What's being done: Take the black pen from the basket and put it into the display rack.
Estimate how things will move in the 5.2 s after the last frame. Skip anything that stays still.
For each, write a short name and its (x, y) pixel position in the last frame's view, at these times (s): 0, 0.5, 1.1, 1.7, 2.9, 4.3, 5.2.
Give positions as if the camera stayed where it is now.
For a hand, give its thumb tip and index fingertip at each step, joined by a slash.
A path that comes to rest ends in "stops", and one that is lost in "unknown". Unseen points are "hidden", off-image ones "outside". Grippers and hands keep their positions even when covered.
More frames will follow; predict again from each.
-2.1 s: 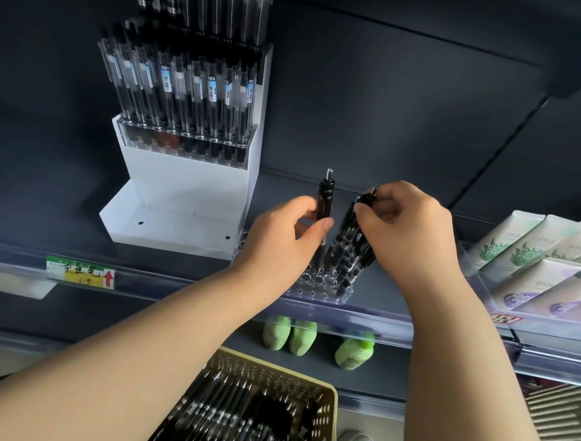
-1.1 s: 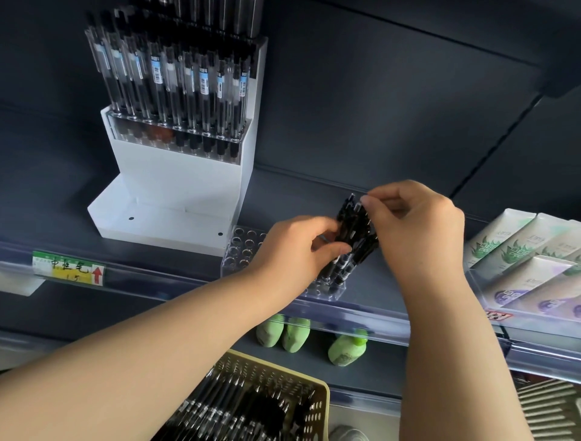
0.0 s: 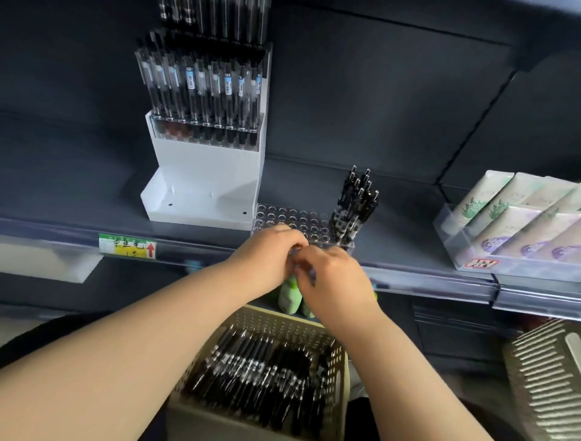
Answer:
black click pen: hidden hidden hidden hidden (268, 271) (318, 169) (302, 165)
black click pen: hidden hidden hidden hidden (289, 274) (336, 177) (322, 185)
left hand: (287, 259)/(308, 250) (242, 353)/(265, 350) (243, 369)/(252, 365) (234, 368)/(249, 363) (271, 277)/(266, 266) (323, 171)/(321, 162) (311, 165)/(308, 165)
right hand: (298, 266)/(295, 257) (306, 378)/(299, 365) (273, 380)/(257, 366) (262, 378)/(255, 361) (275, 284)/(288, 285) (342, 152)/(340, 146) (332, 163)/(316, 145)

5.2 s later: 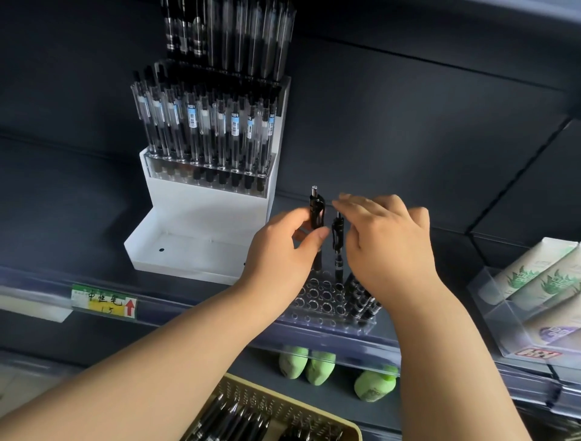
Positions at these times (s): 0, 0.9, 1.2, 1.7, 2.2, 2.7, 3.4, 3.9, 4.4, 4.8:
black click pen: (317, 224) (332, 236) (338, 239) (337, 238) (351, 243) (351, 256) stops
black click pen: (339, 244) (352, 252) (353, 254) (351, 254) (366, 262) (366, 262) (366, 262) hidden hidden hidden
left hand: (327, 225)/(324, 224) (341, 239)/(336, 225) (347, 244)/(342, 230) (346, 241)/(342, 227) (359, 250)/(355, 235) (356, 264)/(352, 253) (348, 275)/(345, 262) (284, 329)/(299, 317) outside outside
right hand: (354, 224)/(335, 198) (380, 233)/(361, 226) (382, 235)/(363, 230) (378, 236)/(360, 233) (387, 218)/(374, 209) (393, 223)/(380, 214) (406, 225)/(391, 217) (319, 363)/(306, 344) outside outside

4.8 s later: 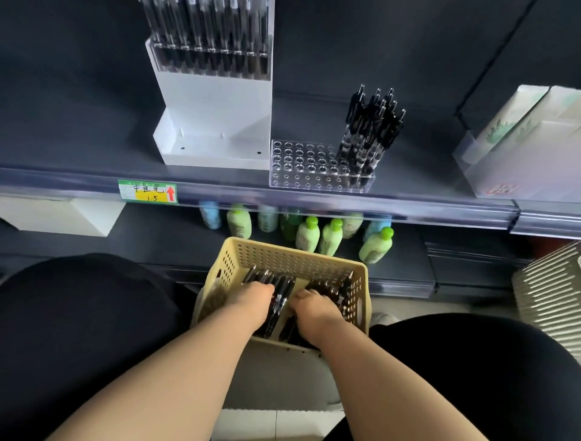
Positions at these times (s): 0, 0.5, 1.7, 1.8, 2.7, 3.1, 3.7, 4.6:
black click pen: hidden hidden (313, 151) (323, 127) (340, 117) (338, 116) (337, 115) (352, 131)
black click pen: hidden hidden (360, 139) (369, 107) (370, 107) (361, 118) (358, 123) hidden
left hand: (249, 300)/(266, 292) (253, 306)/(253, 295) (321, 148)/(317, 137) (329, 121)/(325, 111) (346, 112)/(339, 109) (343, 110)/(339, 105) (344, 108)/(339, 104) (364, 137)/(357, 129)
right hand: (305, 316)/(290, 302) (278, 300)/(271, 290) (358, 130)/(364, 121) (370, 96)/(383, 76) (370, 81)/(371, 77) (366, 96)/(366, 83) (364, 96)/(369, 95) (371, 82)/(370, 81)

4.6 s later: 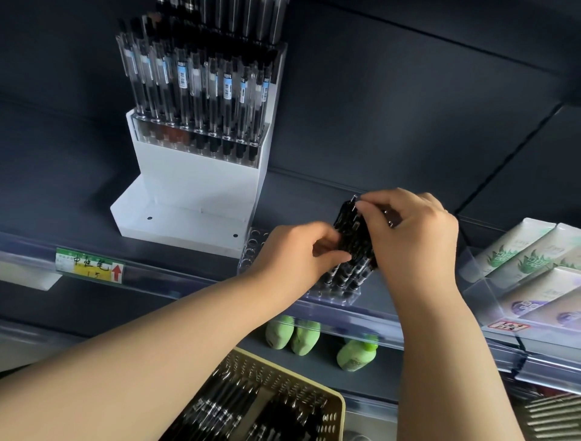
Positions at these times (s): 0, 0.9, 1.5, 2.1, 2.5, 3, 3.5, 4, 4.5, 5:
black click pen: hidden hidden hidden hidden hidden (216, 404) (255, 377) (283, 230) (315, 199) (312, 199)
black click pen: hidden hidden hidden hidden hidden (224, 422) (277, 356) (323, 251) (335, 206) (333, 206)
left hand: (350, 254)/(343, 243) (299, 265)/(314, 265) (240, 361)/(263, 359) (169, 419)/(178, 408) (191, 411)/(188, 401) (206, 402)/(221, 398) (245, 380)/(247, 362) (286, 242)/(287, 213) (315, 212)/(318, 190) (314, 212)/(316, 195)
right hand: (363, 201)/(362, 199) (299, 278)/(293, 274) (272, 385)/(263, 376) outside/(235, 421) (227, 437)/(217, 418) (236, 416)/(231, 391) (274, 348)/(274, 334) (341, 229)/(341, 216) (344, 180)/(348, 170) (339, 177)/(343, 170)

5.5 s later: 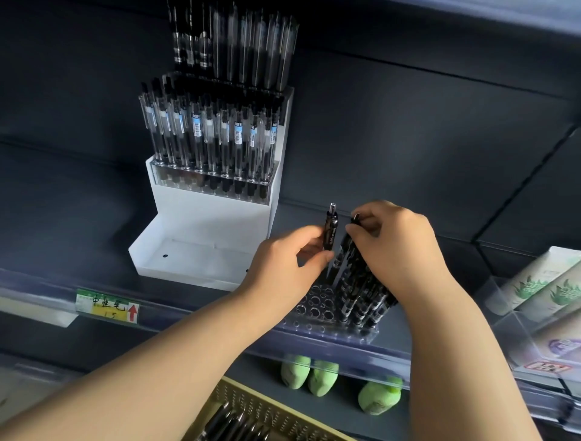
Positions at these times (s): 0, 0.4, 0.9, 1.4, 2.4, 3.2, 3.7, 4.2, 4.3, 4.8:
black click pen: (329, 238) (330, 238) (335, 242) (342, 257) hidden hidden hidden hidden hidden hidden
left hand: (331, 252)/(331, 231) (332, 253)/(332, 233) (337, 255)/(341, 236) (346, 280)/(342, 272) (267, 343)/(284, 319) outside outside/(234, 439) outside outside outside/(250, 435)
right hand: (346, 224)/(348, 216) (355, 223)/(345, 216) (356, 227)/(346, 228) (365, 222)/(355, 226) (289, 387)/(276, 346) outside outside outside outside/(253, 439) outside/(263, 439)

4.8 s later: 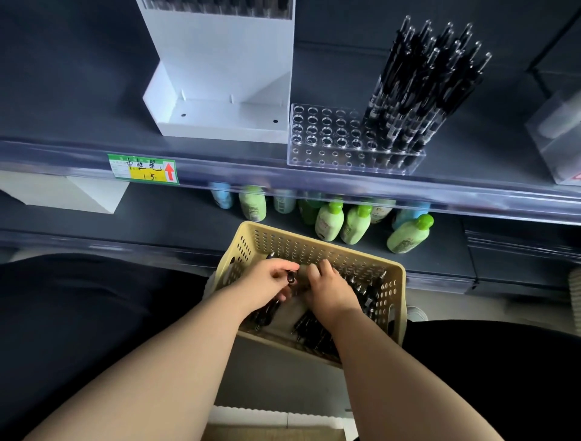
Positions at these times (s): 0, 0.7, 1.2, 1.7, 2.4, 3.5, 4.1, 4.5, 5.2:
black click pen: (290, 277) (319, 199) (359, 69) (371, 69) (369, 76) (390, 83) (387, 98) (387, 98) hidden
black click pen: hidden (351, 198) outside (431, 11) (417, 65) (413, 80) hidden hidden hidden
left hand: (284, 280)/(299, 268) (323, 213)/(316, 202) (371, 87)/(359, 74) (384, 84)/(377, 62) (382, 88)/(373, 68) (397, 97)/(397, 69) (395, 121)/(383, 122) (381, 134)/(376, 120) (303, 240)/(315, 223)
right hand: (311, 287)/(309, 272) (330, 202)/(333, 216) outside (415, 8)/(437, 10) (425, 18)/(424, 19) (430, 33)/(420, 29) (457, 19)/(442, 17) (481, 44)/(470, 31) (347, 272)/(341, 248)

